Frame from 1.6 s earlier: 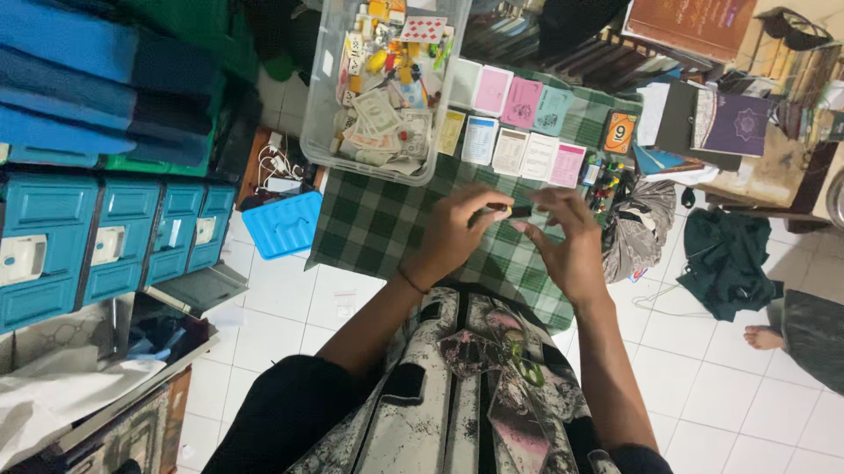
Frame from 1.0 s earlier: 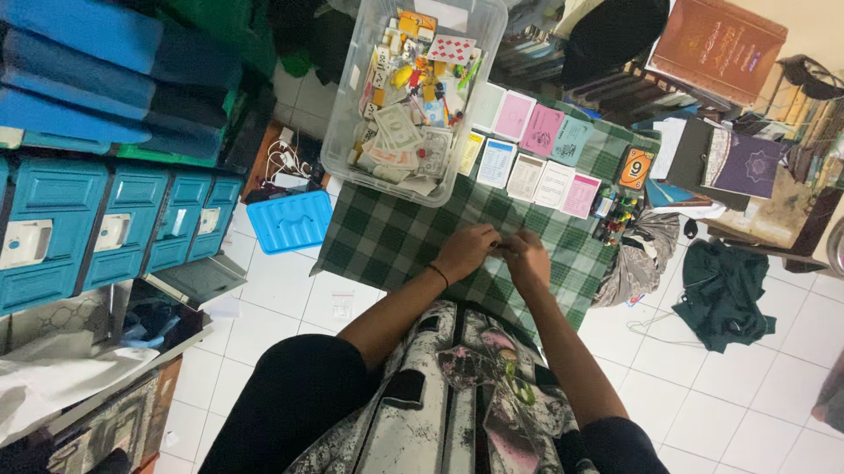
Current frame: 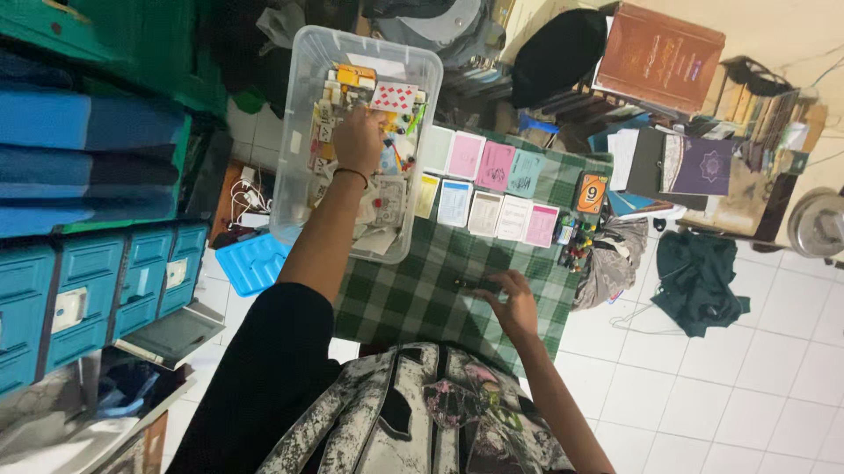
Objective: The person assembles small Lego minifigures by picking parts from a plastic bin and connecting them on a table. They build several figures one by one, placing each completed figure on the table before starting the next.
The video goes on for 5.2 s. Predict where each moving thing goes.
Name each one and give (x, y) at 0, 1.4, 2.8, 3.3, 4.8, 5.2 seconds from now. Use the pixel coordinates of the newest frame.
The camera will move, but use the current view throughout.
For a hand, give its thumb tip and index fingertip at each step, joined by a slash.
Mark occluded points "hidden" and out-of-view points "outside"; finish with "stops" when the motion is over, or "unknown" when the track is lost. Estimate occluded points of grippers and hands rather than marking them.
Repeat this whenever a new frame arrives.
yellow Lego minifigure: hidden (558, 335) (607, 400) (615, 426) (587, 458) (582, 429)
left hand: (381, 130)/(380, 122) (543, 337)/(543, 347) (593, 404)/(608, 412) (610, 433)/(628, 448) (604, 471)/(610, 457) (582, 423)/(600, 420)
right hand: (480, 292)/(491, 279) (563, 345)/(567, 322) (608, 400)/(608, 385) (616, 417)/(614, 400) (586, 451)/(586, 420) (604, 435)/(594, 403)

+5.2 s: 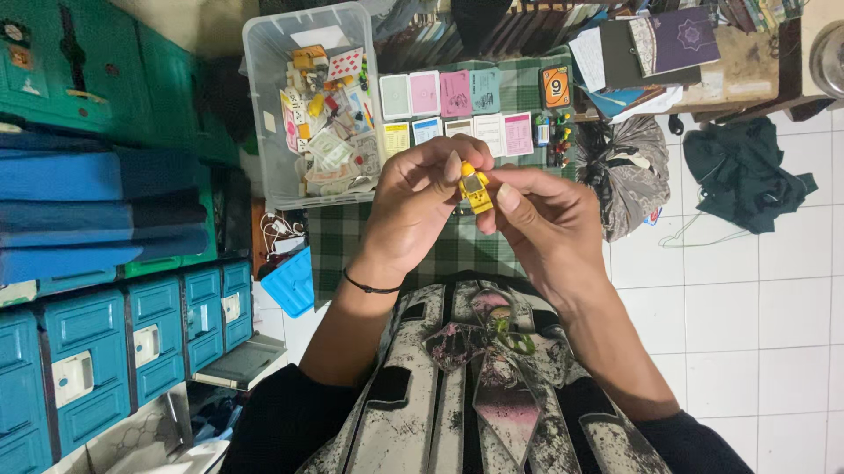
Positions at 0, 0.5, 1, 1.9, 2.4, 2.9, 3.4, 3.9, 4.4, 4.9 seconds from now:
dark Lego minifigure on black base plate: (462, 213) (462, 213) hidden hidden (457, 214) (459, 213) (457, 213) (456, 213) (454, 216) (458, 185)
yellow Lego minifigure: (475, 190) (476, 183) (490, 187) (482, 192) (479, 208) (472, 213) (472, 214) (471, 216) (470, 218) (475, 188)
left hand: (452, 163)/(477, 167) (464, 163)/(478, 163) (480, 182)/(485, 159) (474, 189)/(477, 180) (462, 224)/(459, 206) (460, 222)/(460, 207) (462, 222)/(460, 209) (459, 223)/(459, 212) (457, 223)/(456, 212) (459, 198)/(453, 184)
right hand: (505, 197)/(491, 175) (484, 206)/(489, 179) (496, 198)/(507, 180) (481, 201)/(483, 186) (480, 210)/(483, 205) (477, 216)/(469, 206) (474, 219)/(470, 209) (478, 215)/(470, 207) (475, 217)/(470, 209) (480, 194)/(477, 187)

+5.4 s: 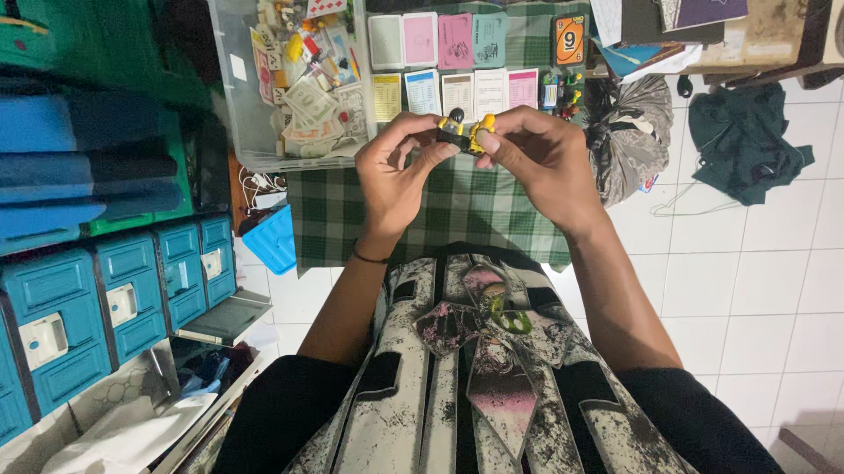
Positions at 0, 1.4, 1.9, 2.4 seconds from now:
yellow Lego minifigure: (481, 133) (477, 138) (490, 141) (486, 159)
right hand: (487, 141)/(481, 135) (497, 134)/(491, 144) (500, 147)/(502, 145) (488, 176)/(493, 160)

